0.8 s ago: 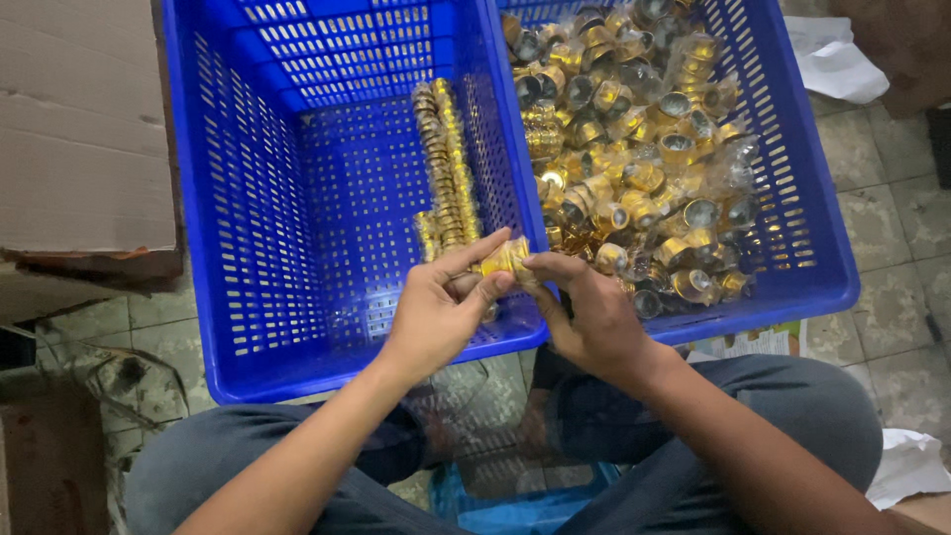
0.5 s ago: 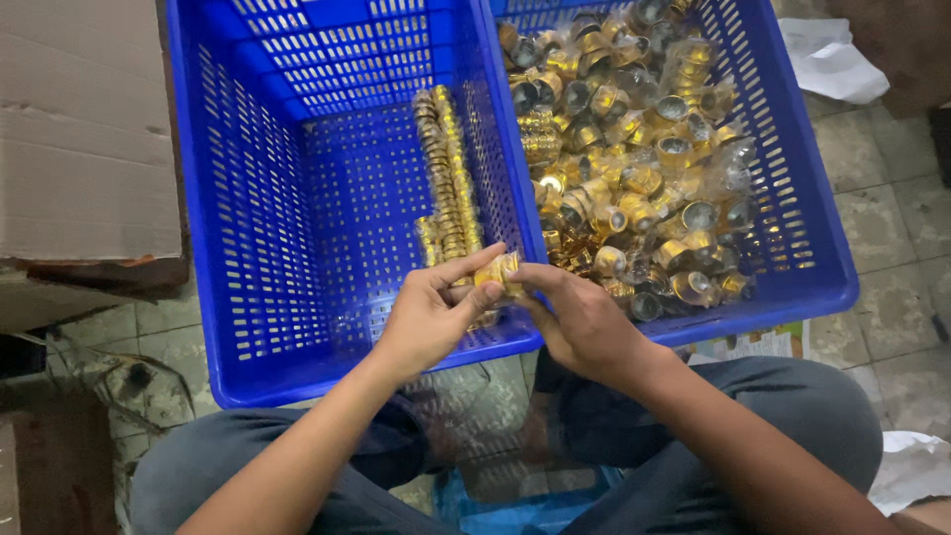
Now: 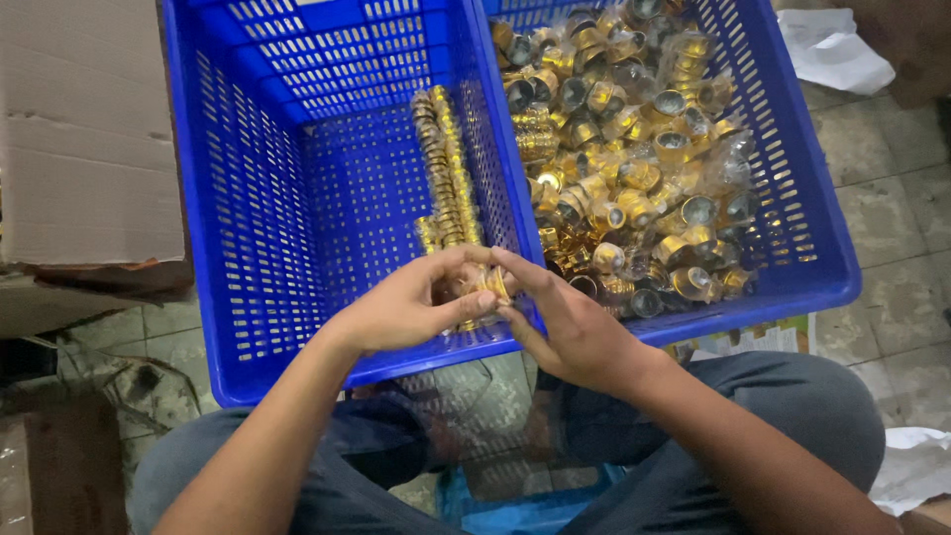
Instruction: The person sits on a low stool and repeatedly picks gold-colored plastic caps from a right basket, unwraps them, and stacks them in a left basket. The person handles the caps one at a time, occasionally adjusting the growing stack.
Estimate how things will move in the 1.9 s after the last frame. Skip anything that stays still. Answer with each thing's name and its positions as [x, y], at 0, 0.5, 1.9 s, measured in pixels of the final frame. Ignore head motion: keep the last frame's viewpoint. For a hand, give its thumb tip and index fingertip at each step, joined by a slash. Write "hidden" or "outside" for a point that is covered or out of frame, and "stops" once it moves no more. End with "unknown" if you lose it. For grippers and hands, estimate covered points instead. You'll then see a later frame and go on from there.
short stack of gold caps in clear wrap: [487, 282] [406, 205] [423, 218]
left hand: [493, 300]/[502, 259] [413, 211]/[399, 207] [410, 223]/[428, 206]
right hand: [502, 313]/[495, 249] [502, 282]/[494, 225] [429, 351]/[446, 328]

